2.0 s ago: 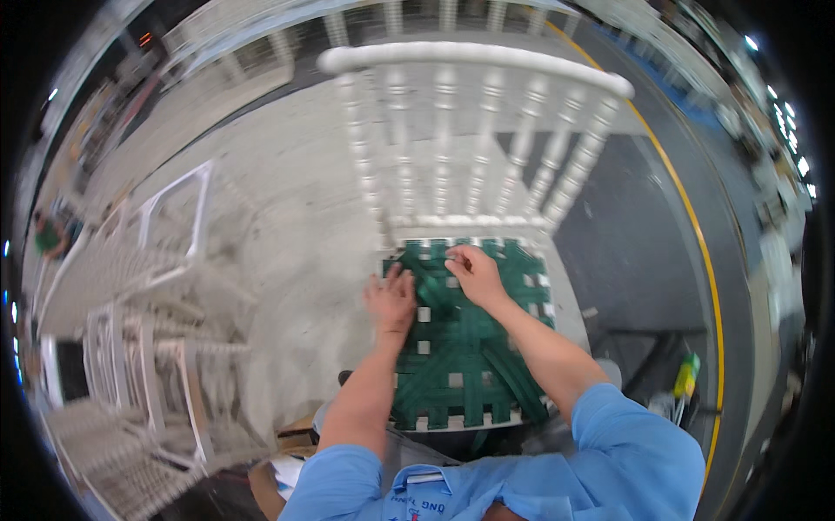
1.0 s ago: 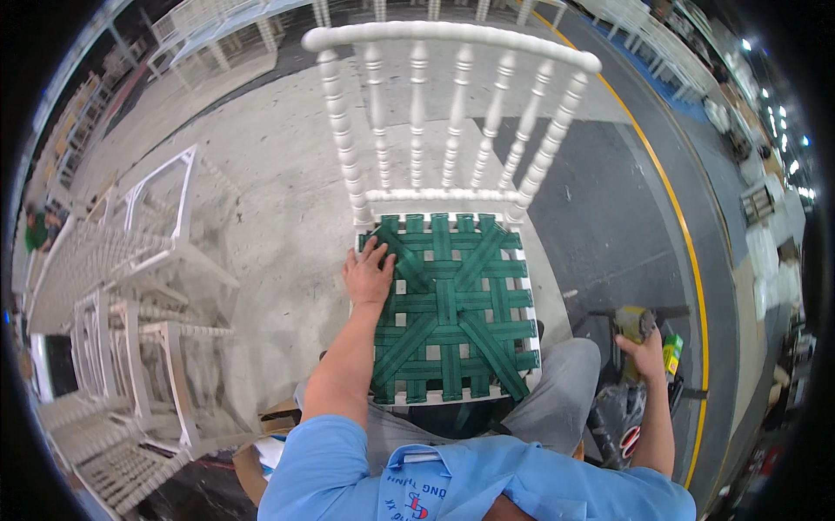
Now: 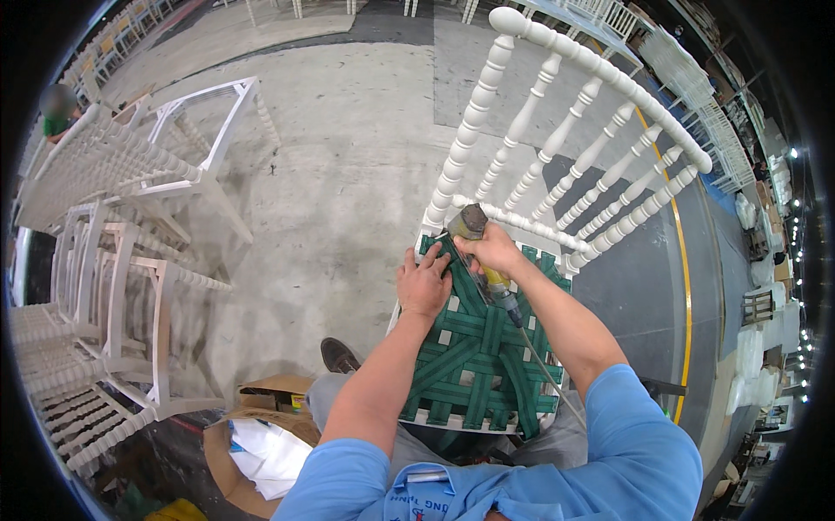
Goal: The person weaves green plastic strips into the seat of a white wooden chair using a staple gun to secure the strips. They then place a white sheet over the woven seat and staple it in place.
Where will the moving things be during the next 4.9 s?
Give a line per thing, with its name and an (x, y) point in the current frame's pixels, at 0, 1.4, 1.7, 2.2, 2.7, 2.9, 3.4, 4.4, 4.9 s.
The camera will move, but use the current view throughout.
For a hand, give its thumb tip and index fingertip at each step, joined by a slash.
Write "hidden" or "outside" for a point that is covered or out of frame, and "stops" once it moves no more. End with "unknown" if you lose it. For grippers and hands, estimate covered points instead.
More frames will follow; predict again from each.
white wooden chair with green woven seat: (502, 271) (502, 271) (502, 271) (502, 271) (503, 282) (502, 269) (490, 266) (482, 252) (481, 235)
yellow pneumatic staple gun: (483, 254) (506, 259) (615, 356) (594, 452) (596, 464) stops
long green plastic strip: (522, 397) (522, 397) (522, 397) (522, 397) (522, 397) (513, 384) (495, 420) (473, 379) (480, 389)
left hand: (446, 273)/(447, 254) (450, 271)/(449, 266) (426, 263)/(428, 250) (491, 417)/(483, 430) (488, 407)/(493, 411) (480, 400)/(487, 401) (439, 408)/(437, 397) (438, 386)/(430, 382) (431, 353)/(423, 359)
right hand: (453, 239)/(460, 239) (480, 252)/(484, 249) (626, 353)/(622, 351) (623, 444)/(611, 447) (571, 404)/(577, 401) (507, 406)/(529, 387) (493, 439)/(491, 436) (471, 379)/(465, 392) (483, 423)/(476, 431)

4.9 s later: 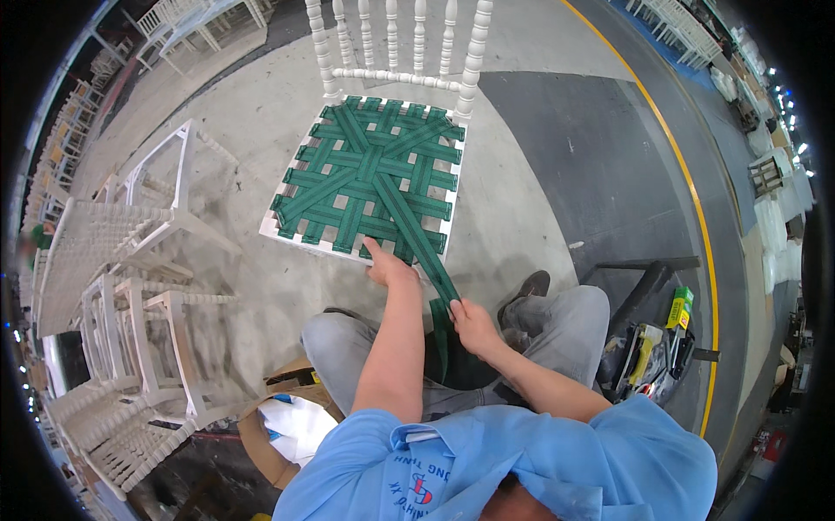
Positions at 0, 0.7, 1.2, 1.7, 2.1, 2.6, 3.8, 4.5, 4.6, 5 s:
yellow pneumatic staple gun: (642, 354) (642, 354) (642, 354) (642, 350) (643, 300) (470, 253) (495, 259) (457, 252) (454, 254) (466, 260)
long green plastic strip: (431, 260) (424, 253) (420, 263) (429, 271) (427, 261) (437, 252) (423, 256) (413, 249) stops
left hand: (364, 236)/(374, 256) (451, 276)/(442, 287) (441, 282)/(422, 293) (446, 282)/(429, 294) (444, 282)/(430, 291) (453, 282)/(442, 291) (425, 247)/(433, 258) (408, 223)/(416, 225) stops
right hand: (452, 301)/(452, 317) (439, 288)/(439, 290) (505, 287)/(500, 275) (637, 351)/(646, 350) (628, 300)/(636, 278) (438, 250)/(445, 250) (473, 247)/(478, 251) (433, 253)/(445, 250) (431, 256)/(444, 253) (445, 258)/(454, 258)

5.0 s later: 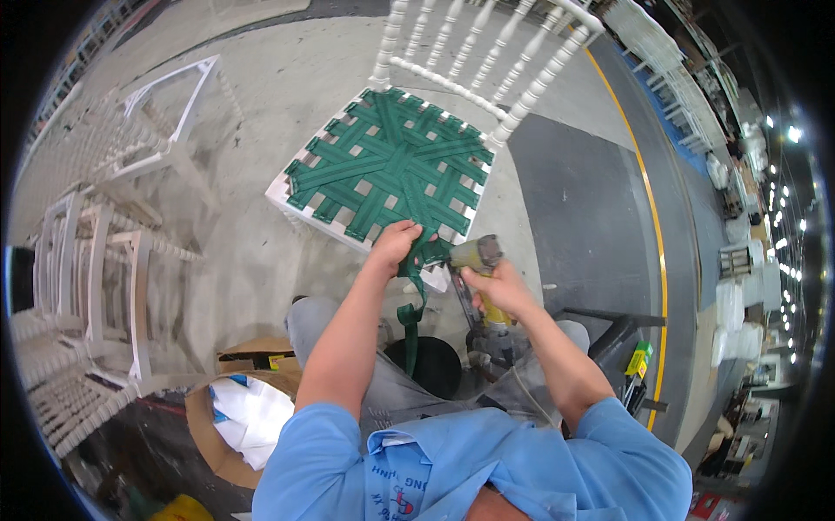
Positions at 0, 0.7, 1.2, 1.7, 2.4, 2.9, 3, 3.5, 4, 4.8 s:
yellow pneumatic staple gun: (484, 277) (617, 396) (620, 384) stops
red-and-white handled scissors: (587, 428) (587, 428) (584, 415) (601, 377) (449, 287) (603, 378) (615, 403) hidden hidden hidden
white fabric sheet: (253, 417) (253, 417) (253, 417) (253, 417) (253, 417) (253, 417) (253, 417) (253, 417) (211, 425) (213, 431)
long green plastic strip: (417, 254) (405, 269) (409, 272) (433, 282) (435, 285) (410, 340) stops
left hand: (421, 223)/(429, 226) (419, 248)/(421, 265) (422, 248)/(427, 267) (451, 262)/(449, 273) (460, 272)/(461, 285) (398, 290)/(389, 304) (378, 263)/(376, 274) (487, 307)/(492, 311) (219, 371)/(215, 371) (180, 417)/(178, 410)
right hand: (461, 270)/(464, 272) (615, 372)/(602, 373) (583, 425)/(600, 424) (612, 389)/(625, 376) (484, 305)/(473, 288) (614, 364)/(627, 359) (617, 402)/(632, 398) (642, 361)/(653, 360) (618, 288)/(626, 274) (595, 274)/(599, 258)

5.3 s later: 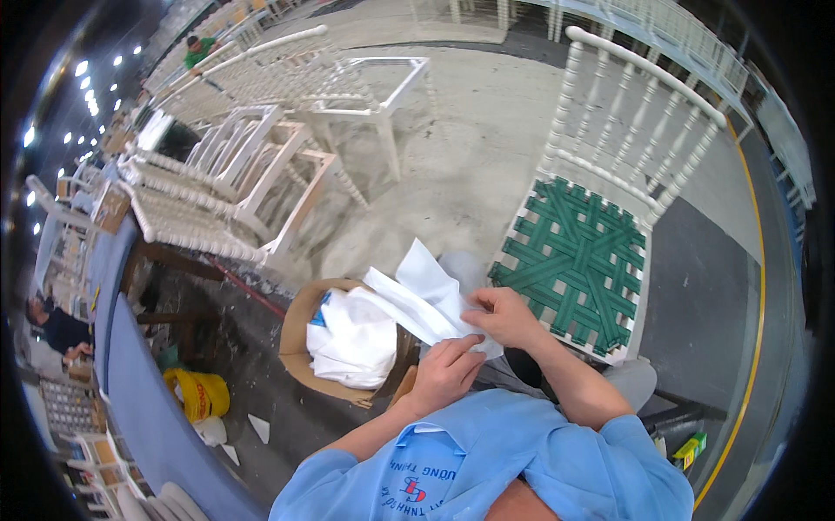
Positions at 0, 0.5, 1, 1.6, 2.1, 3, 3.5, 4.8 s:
white fabric sheet: (428, 297) (519, 301) (632, 161) (649, 188) (547, 184) (597, 270) (576, 280) (587, 274)
left hand: (478, 361)/(482, 354) (530, 287)/(532, 267) outside (518, 35)/(510, 33) (480, 242)/(490, 219) (529, 322)/(544, 315) (471, 259)/(480, 253) (603, 362)/(621, 332)
right hand: (466, 317)/(470, 312) (563, 295)/(562, 287) (604, 216)/(599, 196) (735, 210)/(733, 205) (672, 215)/(674, 207) (659, 328)/(655, 318) (605, 354)/(615, 340) (631, 461)/(631, 467)

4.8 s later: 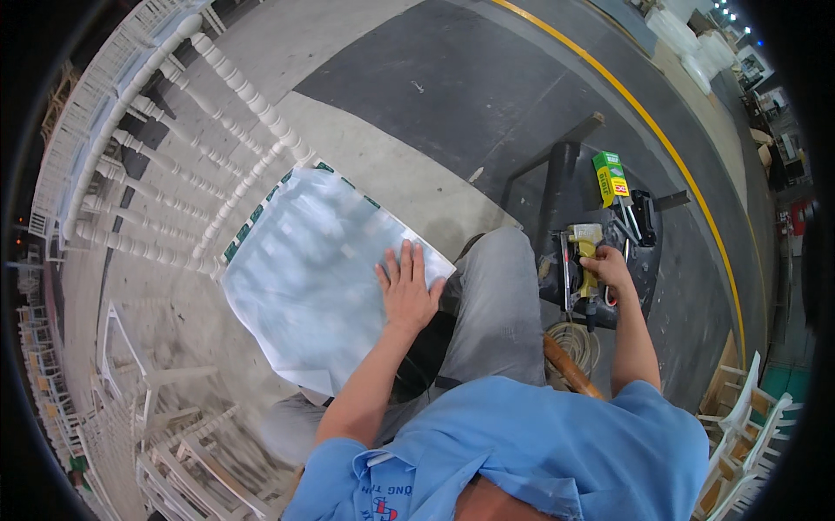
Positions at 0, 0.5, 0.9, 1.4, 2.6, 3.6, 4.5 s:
yellow pneumatic staple gun: (584, 260) (564, 209) (463, 233) (442, 236) (367, 185) (336, 158) (306, 151)
white fabric sheet: (329, 276) (319, 272) (324, 263) (323, 266) (321, 259) stops
left hand: (441, 280)/(415, 246) (430, 274)/(415, 230) (436, 265)/(420, 223) (433, 268)/(421, 226) (370, 214)/(353, 194) (331, 187)/(319, 172) (320, 175)/(310, 158)
right hand: (580, 262)/(587, 259) (555, 230)/(545, 182) (481, 243)/(445, 223) (470, 245)/(436, 232) (405, 196)/(369, 186) (375, 171)/(345, 162) (345, 160)/(323, 153)

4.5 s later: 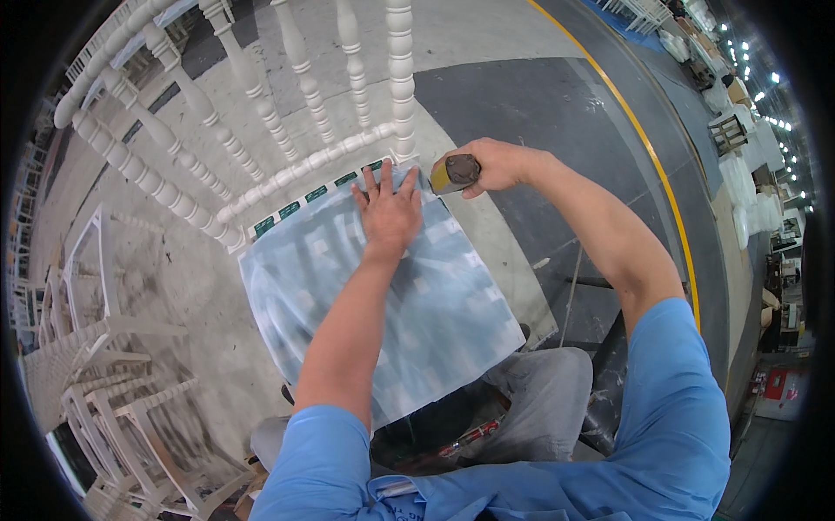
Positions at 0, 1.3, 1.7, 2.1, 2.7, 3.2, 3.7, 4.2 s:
yellow pneumatic staple gun: (458, 173) (467, 169) (448, 166) (499, 174) (631, 448) (599, 476) (595, 465) (592, 444)
white fabric sheet: (376, 289) (376, 293) (374, 291) (376, 294) (376, 294) (376, 294) (384, 274) (382, 279)
left hand: (416, 192)/(412, 166) (415, 196)/(407, 171) (412, 193)/(406, 170) (382, 187)/(379, 159) (314, 372)/(319, 367) (297, 381)/(297, 376) (331, 344)/(315, 346) (336, 368)/(339, 369)
right hand: (466, 197)/(441, 173) (451, 187)/(447, 173) (427, 175)/(431, 166) (463, 182)/(467, 169) (610, 463)/(611, 439) (587, 483)/(591, 463) (580, 474)/(587, 448) (577, 452)/(579, 427)

